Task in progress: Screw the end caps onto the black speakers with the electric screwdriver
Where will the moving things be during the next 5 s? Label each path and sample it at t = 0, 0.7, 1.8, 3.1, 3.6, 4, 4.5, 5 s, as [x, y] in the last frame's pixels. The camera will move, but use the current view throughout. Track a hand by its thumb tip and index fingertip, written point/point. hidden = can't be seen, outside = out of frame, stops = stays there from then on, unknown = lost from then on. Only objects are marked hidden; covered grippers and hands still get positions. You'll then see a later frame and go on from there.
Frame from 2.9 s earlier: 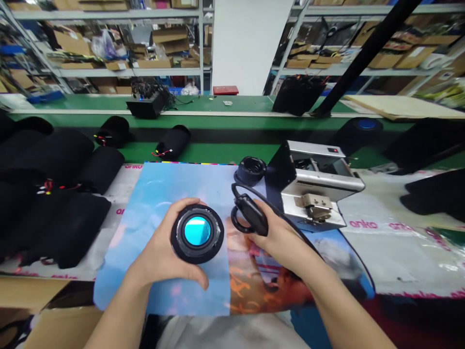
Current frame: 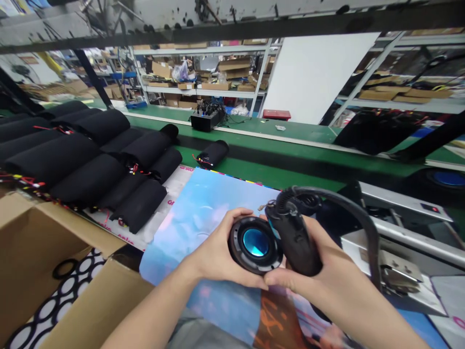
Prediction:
black corded electric screwdriver: [294, 238] [292, 248] [301, 252] [330, 257] [365, 256] [307, 233] [321, 238] [292, 239]
black ring end cap: [256, 244] [256, 248] [256, 247] [263, 246] [287, 238] [261, 246] [266, 242] [257, 248]
right hand: [267, 261]/[271, 220] [265, 268]/[270, 235] [265, 272]/[273, 235] [282, 266]/[281, 223] [288, 257]/[305, 217] [279, 266]/[271, 213] [273, 265]/[278, 211] [273, 268]/[258, 217]

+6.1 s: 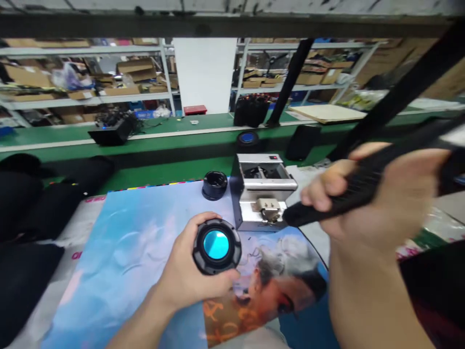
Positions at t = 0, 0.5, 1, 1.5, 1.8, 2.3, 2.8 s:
black cylindrical speaker with blue end: [217, 246] [240, 240] stops
black corded electric screwdriver: [371, 177] [334, 155] hidden hidden hidden [328, 161] hidden
black ring end cap: [217, 246] [241, 241] stops
left hand: [232, 270]/[215, 219] [263, 265]/[242, 214] [259, 268]/[240, 216] [259, 267]/[239, 220] [258, 267]/[238, 217] [262, 270]/[237, 214] [276, 292]/[237, 211]
right hand: [414, 143]/[348, 158] [327, 145]/[299, 169] unknown

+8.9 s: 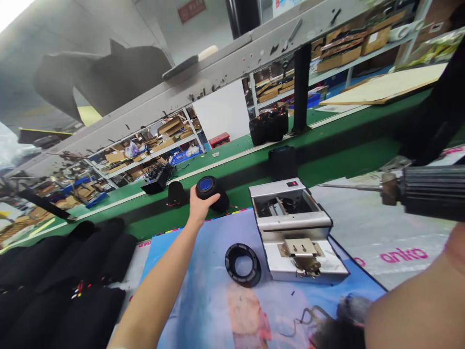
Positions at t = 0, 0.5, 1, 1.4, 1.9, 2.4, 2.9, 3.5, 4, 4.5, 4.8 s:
black cylindrical speaker with blue end: [210, 191] [186, 303] [185, 320] [181, 329] [185, 329] [215, 314] [215, 312] [211, 314] [202, 314] [236, 326] [257, 322]
black corded electric screwdriver: hidden hidden [277, 244] [250, 264] [258, 265] [228, 300] [232, 294] [235, 318] [228, 286] [355, 267] [313, 214]
black ring end cap: [242, 263] [242, 263] [242, 263] [239, 265] [236, 261] [213, 316] [217, 313] [216, 308] [210, 312] [238, 327] [260, 323]
left hand: [207, 185]/[201, 182] [204, 324]/[169, 276] outside/[178, 285] outside/[170, 293] outside/[177, 292] outside/[196, 278] outside/[201, 276] outside/[201, 281] outside/[199, 271] outside/[227, 282] outside/[250, 276]

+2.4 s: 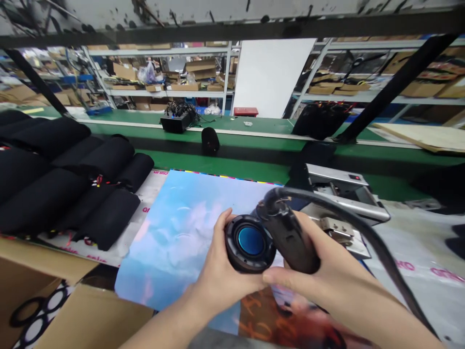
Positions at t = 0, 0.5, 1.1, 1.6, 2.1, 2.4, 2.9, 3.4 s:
black cylindrical speaker with blue end: [250, 242] [252, 241] [247, 241] [248, 238] [277, 256] [300, 259] stops
black corded electric screwdriver: [291, 236] [290, 234] [280, 250] [279, 228] outside outside hidden hidden
black ring end cap: [251, 243] [253, 242] [250, 239] [249, 239] [275, 257] [298, 260] stops
left hand: [276, 280]/[229, 213] [276, 282]/[236, 213] [271, 278]/[237, 217] [279, 289]/[244, 208] [301, 297]/[273, 224] [322, 291]/[302, 227] [315, 288]/[299, 227] [317, 291]/[294, 227]

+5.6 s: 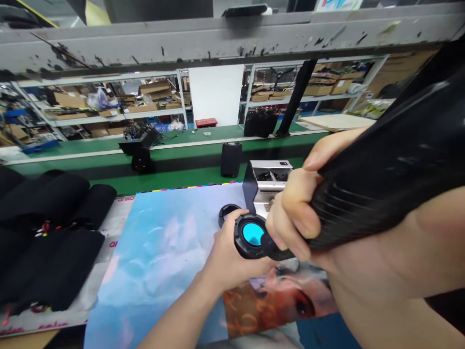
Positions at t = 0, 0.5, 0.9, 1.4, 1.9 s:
black corded electric screwdriver: hidden hidden [445, 164] [323, 164] [357, 126]

